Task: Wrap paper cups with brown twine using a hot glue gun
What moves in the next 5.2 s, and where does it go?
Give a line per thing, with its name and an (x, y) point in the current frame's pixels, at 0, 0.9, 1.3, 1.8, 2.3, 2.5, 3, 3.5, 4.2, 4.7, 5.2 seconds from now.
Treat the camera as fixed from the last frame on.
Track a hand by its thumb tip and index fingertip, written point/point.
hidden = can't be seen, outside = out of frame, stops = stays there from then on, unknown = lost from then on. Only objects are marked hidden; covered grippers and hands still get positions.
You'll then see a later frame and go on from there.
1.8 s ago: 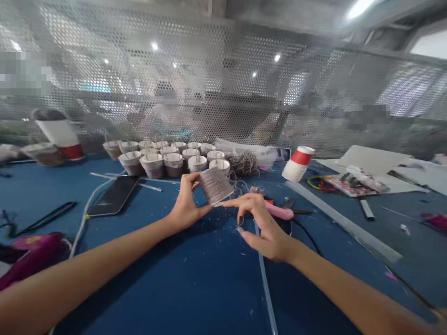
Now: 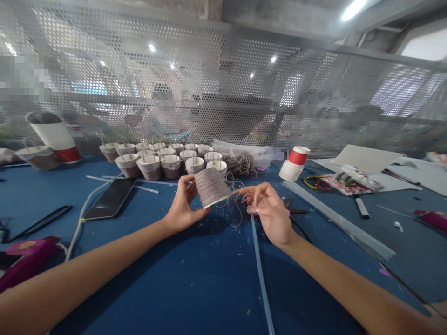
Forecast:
twine-wrapped paper cup: (212, 187) (218, 197) (225, 202) (223, 202) (201, 177) (198, 176) (200, 177) (203, 180) (206, 182) stops
pink hot glue gun: (271, 209) (271, 209) (271, 209) (271, 209) (271, 209) (271, 209) (257, 203) (266, 180) (251, 194) stops
left hand: (211, 207)/(199, 181) (216, 223)/(212, 179) (215, 227)/(217, 180) (217, 220)/(215, 180) (205, 197)/(186, 172) (204, 196)/(184, 171) (205, 196)/(186, 171) (205, 197)/(190, 171) (206, 199)/(193, 173) (207, 202)/(196, 174) (207, 202)/(196, 175)
right hand: (253, 208)/(257, 201) (230, 227)/(240, 182) (230, 222)/(239, 185) (233, 222)/(235, 184) (246, 200)/(244, 190) (255, 205)/(262, 185) (268, 214)/(268, 200) (265, 191)/(263, 193) (259, 207)/(261, 213) (259, 208)/(264, 216) (260, 205)/(267, 214)

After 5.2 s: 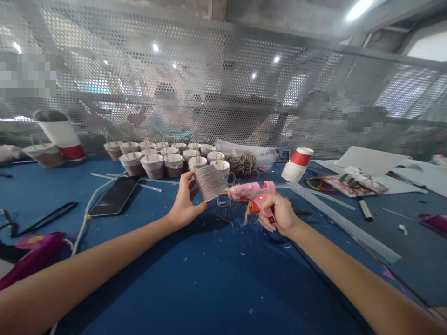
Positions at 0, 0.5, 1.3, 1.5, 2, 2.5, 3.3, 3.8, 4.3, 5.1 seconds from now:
pink hot glue gun: (255, 193) (256, 192) (257, 190) (258, 190) (256, 192) (254, 192) (255, 193) (256, 192) (258, 190) (270, 181)
right hand: (263, 205)/(270, 214) (264, 203)/(270, 211) (263, 201)/(259, 209) (265, 202)/(270, 211) (264, 204)/(270, 212) (263, 204)/(273, 214) (263, 207)/(271, 214) (264, 205)/(273, 211) (265, 203)/(268, 210) (269, 192)/(269, 195)

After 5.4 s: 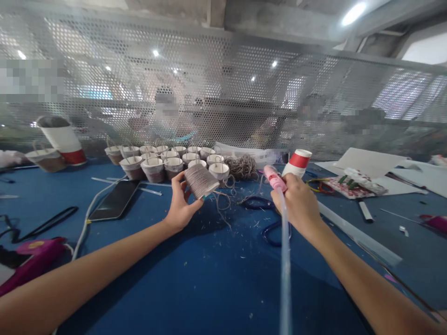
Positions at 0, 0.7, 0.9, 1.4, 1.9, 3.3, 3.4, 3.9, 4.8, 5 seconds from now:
twine-wrapped paper cup: (201, 181) (208, 187) (208, 187) (214, 188) (216, 190) (218, 194) (218, 194) (217, 193) stops
pink hot glue gun: (275, 181) (274, 192) (271, 201) (279, 204) stops
left hand: (205, 198)/(188, 174) (207, 203)/(197, 177) (207, 202)/(197, 177) (214, 207)/(203, 180) (214, 209)/(206, 181) (213, 214)/(208, 183) (213, 213)/(208, 183) (213, 213)/(208, 183) (212, 212)/(207, 181) (211, 209)/(205, 180)
right hand: (277, 189)/(278, 188) (281, 199)/(281, 195) (278, 205)/(280, 196) (237, 210)/(245, 215) (263, 189)/(254, 211) (242, 214)/(250, 229) (242, 213)/(250, 228) (251, 205)/(256, 220) (261, 192)/(265, 209) (261, 193)/(261, 206)

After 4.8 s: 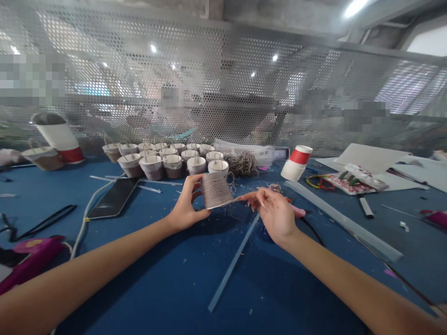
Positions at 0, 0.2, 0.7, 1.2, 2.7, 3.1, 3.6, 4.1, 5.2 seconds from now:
twine-wrapped paper cup: (217, 190) (215, 188) (216, 189) (215, 188) (213, 185) (209, 180) (212, 184) (221, 197) (197, 175)
pink hot glue gun: (281, 200) (281, 200) (281, 200) (281, 200) (281, 200) (275, 198) (272, 181) (272, 174) (265, 183)
left hand: (212, 209)/(207, 178) (211, 206)/(205, 177) (211, 207)/(207, 176) (210, 206)/(206, 177) (213, 204)/(202, 175) (211, 200)/(197, 173) (213, 202)/(201, 175) (214, 219)/(212, 182) (203, 193)/(183, 171)
right hand: (262, 188)/(265, 206) (261, 189)/(261, 203) (244, 208)/(248, 230) (241, 208)/(228, 221) (238, 214)/(231, 186) (278, 207)/(283, 195) (274, 188)/(283, 180) (261, 181)/(265, 189) (252, 191)/(265, 204)

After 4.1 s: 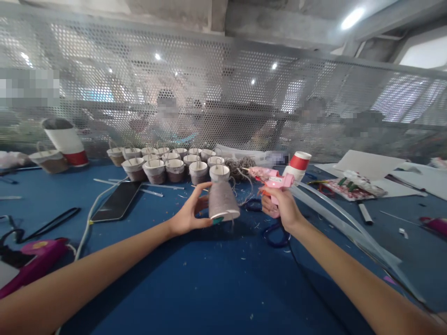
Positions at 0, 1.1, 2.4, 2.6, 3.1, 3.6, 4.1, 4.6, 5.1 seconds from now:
twine-wrapped paper cup: (223, 201) (199, 180) (235, 224) (238, 228) (227, 202) (214, 190) (205, 185) stops
pink hot glue gun: (272, 180) (266, 188) (266, 185) (269, 183) (292, 178) (271, 186) (256, 205) (252, 207) (251, 208)
left hand: (215, 223)/(214, 187) (205, 197)/(186, 175) (218, 234)/(242, 206) (217, 237)/(244, 210) (221, 209)/(220, 187) (216, 210)/(205, 186) (211, 204)/(195, 180) stops
right hand: (261, 186)/(266, 194) (252, 196)/(265, 209) (258, 196)/(263, 205) (262, 191)/(268, 200) (274, 181)/(279, 190) (257, 192)/(257, 198) (243, 213)/(242, 218) (242, 216)/(241, 223) (240, 218)/(240, 224)

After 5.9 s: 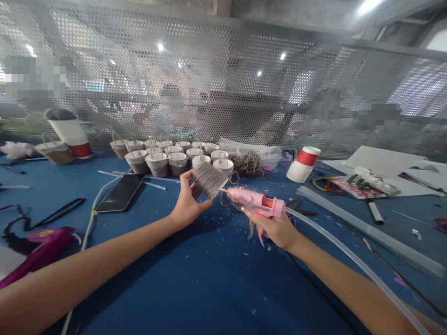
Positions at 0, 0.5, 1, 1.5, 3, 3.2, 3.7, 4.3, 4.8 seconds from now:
twine-wrapped paper cup: (209, 180) (209, 179) (209, 180) (211, 180) (219, 186) (220, 187) (222, 190) (226, 194) (227, 195)
pink hot glue gun: (257, 203) (261, 198) (263, 196) (268, 194) (277, 202) stops
left hand: (214, 200)/(199, 175) (214, 199)/(198, 174) (213, 200)/(198, 174) (214, 200)/(200, 168) (218, 208)/(210, 174) (218, 209)/(211, 174) (217, 213)/(216, 177) (218, 217)/(219, 180) (218, 217)/(218, 180)
right hand: (246, 212)/(249, 216) (248, 206)/(253, 219) (249, 203)/(248, 207) (269, 200)/(277, 193) (234, 213)/(242, 214) (235, 213)/(240, 209) (244, 198)/(251, 212) (248, 195)/(247, 205) (250, 194)/(247, 201)

